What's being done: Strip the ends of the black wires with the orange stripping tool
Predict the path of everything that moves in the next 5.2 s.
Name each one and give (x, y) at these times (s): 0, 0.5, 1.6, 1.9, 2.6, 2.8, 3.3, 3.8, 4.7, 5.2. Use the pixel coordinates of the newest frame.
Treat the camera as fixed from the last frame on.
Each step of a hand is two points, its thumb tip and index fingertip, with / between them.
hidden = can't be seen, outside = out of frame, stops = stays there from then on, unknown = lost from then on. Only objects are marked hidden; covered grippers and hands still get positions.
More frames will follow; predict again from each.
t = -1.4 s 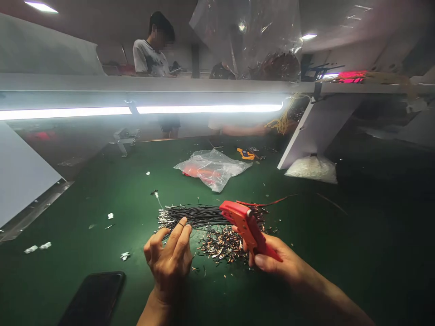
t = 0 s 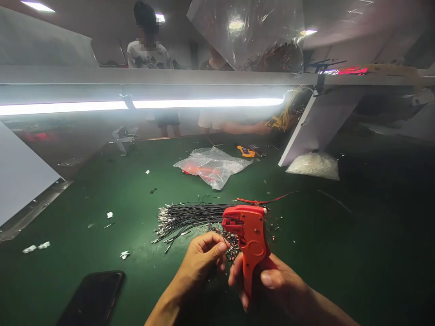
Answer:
orange wire stripping tool: (252, 243) (254, 241) (254, 255) (248, 253) (254, 247) (254, 248) (253, 250) (256, 250) (256, 245) (263, 243)
single black wire: (219, 236) (212, 236) (196, 229) (193, 231) hidden hidden hidden hidden hidden hidden
left hand: (227, 245)/(227, 247) (223, 243)/(220, 243) (190, 225)/(196, 221) (205, 229)/(206, 226) (230, 248)/(237, 244) (231, 259)/(243, 254) (242, 266)/(237, 261) (236, 267)/(238, 262) (235, 259)/(245, 262) (237, 266)/(244, 258)
right hand: (263, 281)/(236, 275) (263, 273)/(237, 264) (271, 306)/(242, 298) (260, 300)/(236, 289) (263, 286)/(241, 281) (264, 285)/(240, 273) (265, 288)/(245, 283) (267, 287)/(243, 291) (258, 262)/(256, 259) (263, 270)/(255, 278)

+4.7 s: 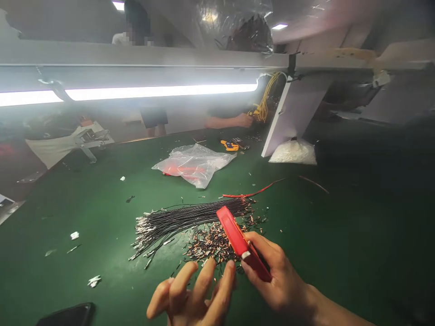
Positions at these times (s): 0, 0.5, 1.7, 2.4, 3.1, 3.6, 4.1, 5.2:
orange wire stripping tool: (242, 246) (248, 244) (244, 238) (246, 239) (251, 230) (258, 236) (253, 237) (246, 246)
single black wire: hidden hidden (188, 313) (199, 310) (185, 299) (169, 268) (155, 239) (183, 237)
left hand: (220, 267)/(231, 269) (223, 274)/(229, 264) (217, 272)/(221, 265) (223, 273)/(227, 265) (214, 265)/(218, 257) (235, 264)/(241, 277) (231, 258)/(227, 283) (212, 243)/(218, 252)
right hand: (245, 265)/(242, 262) (248, 277)/(242, 284) (248, 271)/(237, 281) (247, 266)/(243, 279) (250, 248)/(239, 254) (245, 268)/(238, 263) (241, 275)/(231, 260) (257, 290)/(225, 273)

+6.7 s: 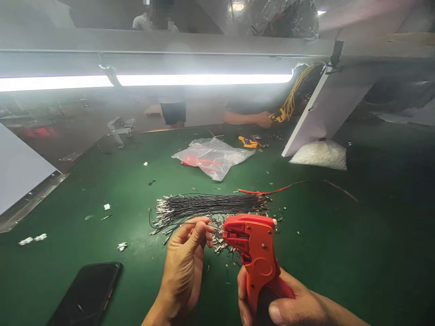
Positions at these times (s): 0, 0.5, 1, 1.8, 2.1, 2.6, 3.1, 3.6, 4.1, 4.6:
orange wire stripping tool: (260, 263) (259, 264) (260, 264) (259, 259) (259, 260) (260, 259) (260, 257) (259, 255) (256, 251) (278, 242)
single black wire: (182, 223) (181, 223) (183, 221) (176, 227) (176, 227) (178, 230) (178, 229) (177, 229) (174, 230) (167, 226)
left hand: (204, 224)/(205, 223) (208, 225)/(206, 226) (211, 226)/(209, 230) (211, 226)/(213, 235) (211, 226)/(212, 230) (214, 229)/(216, 236) (214, 228)/(217, 238) (217, 226)/(216, 239) (213, 223)/(212, 238) (206, 220)/(206, 234)
right hand: (277, 322)/(242, 300) (275, 323)/(244, 302) (269, 310)/(249, 302) (272, 305)/(253, 302) (272, 305)/(253, 302) (270, 306)/(253, 304) (270, 290)/(257, 307) (267, 279)/(260, 301) (272, 280)/(253, 293) (276, 272)/(252, 258)

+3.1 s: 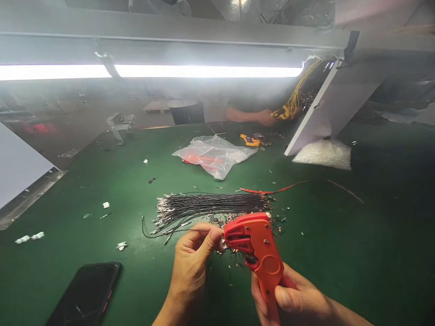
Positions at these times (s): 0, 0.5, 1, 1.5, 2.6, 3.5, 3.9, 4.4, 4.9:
orange wire stripping tool: (266, 261) (264, 258) (262, 254) (285, 244) (245, 234) stops
single black wire: (180, 230) (178, 230) (176, 231) (168, 226) (165, 229) (166, 228) stops
left hand: (218, 230)/(220, 240) (221, 228)/(219, 241) (217, 225)/(215, 239) (208, 220)/(209, 235) (211, 223)/(209, 235) (215, 226)/(212, 240) stops
right hand: (277, 296)/(263, 313) (273, 284)/(265, 306) (279, 286)/(258, 298) (283, 277)/(256, 261) (252, 247)/(254, 227) (249, 247)/(253, 233) (249, 247)/(253, 231) (249, 249)/(254, 233) (250, 246)/(253, 227)

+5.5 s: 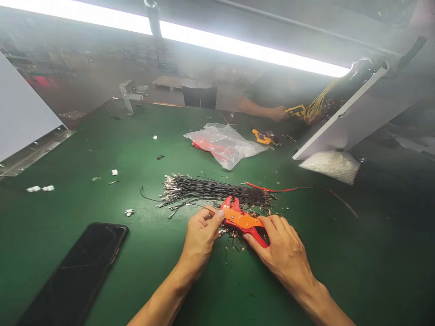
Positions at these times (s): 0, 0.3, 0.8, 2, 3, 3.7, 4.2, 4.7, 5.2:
orange wire stripping tool: (245, 223) (263, 208) (261, 226) (267, 231) (295, 245) (272, 246) (270, 246) (267, 244) (263, 241)
single black wire: (181, 203) (180, 207) (173, 225) (192, 257) (187, 257) (209, 267) (214, 272) (223, 266) (224, 263)
left hand: (228, 209)/(219, 223) (225, 208)/(222, 215) (225, 209)/(224, 212) (240, 233)/(245, 242) (224, 228)/(230, 238) (236, 236)/(246, 255) (241, 243)/(250, 267) (241, 242)/(252, 263) (243, 242)/(253, 262)
right hand: (247, 233)/(257, 223) (266, 223)/(266, 220) (264, 252)/(250, 246) (261, 268)/(247, 247) (269, 272)/(250, 253) (268, 286)/(240, 277) (268, 284)/(232, 259) (248, 273)/(236, 263) (245, 271)/(250, 276)

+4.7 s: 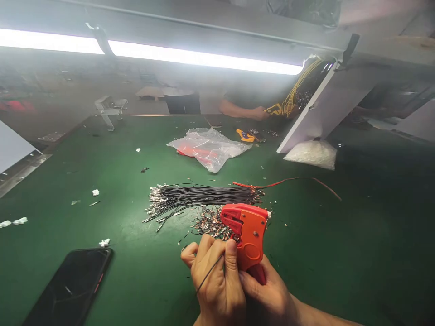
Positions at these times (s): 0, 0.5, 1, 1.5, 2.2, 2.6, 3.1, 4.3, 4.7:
orange wire stripping tool: (249, 244) (247, 241) (265, 219) (270, 219) (260, 234) (259, 244) (256, 250) stops
single black wire: (207, 275) (209, 272) (214, 266) (191, 250) (172, 223) (170, 218) (168, 221) (162, 227) (162, 228)
left hand: (224, 247)/(236, 267) (227, 247)/(238, 265) (235, 246)/(247, 250) (236, 240)/(244, 254) (217, 218)/(217, 233) (207, 214)/(204, 229) (210, 216)/(203, 225) (213, 222)/(214, 232) (215, 223)/(215, 234)
right hand: (231, 279)/(221, 270) (229, 277)/(237, 281) (249, 238)/(242, 230) (248, 241)/(245, 238) (263, 274)/(244, 267) (262, 292)/(243, 283) (257, 304)/(241, 301) (251, 304)/(242, 296) (253, 304)/(250, 297)

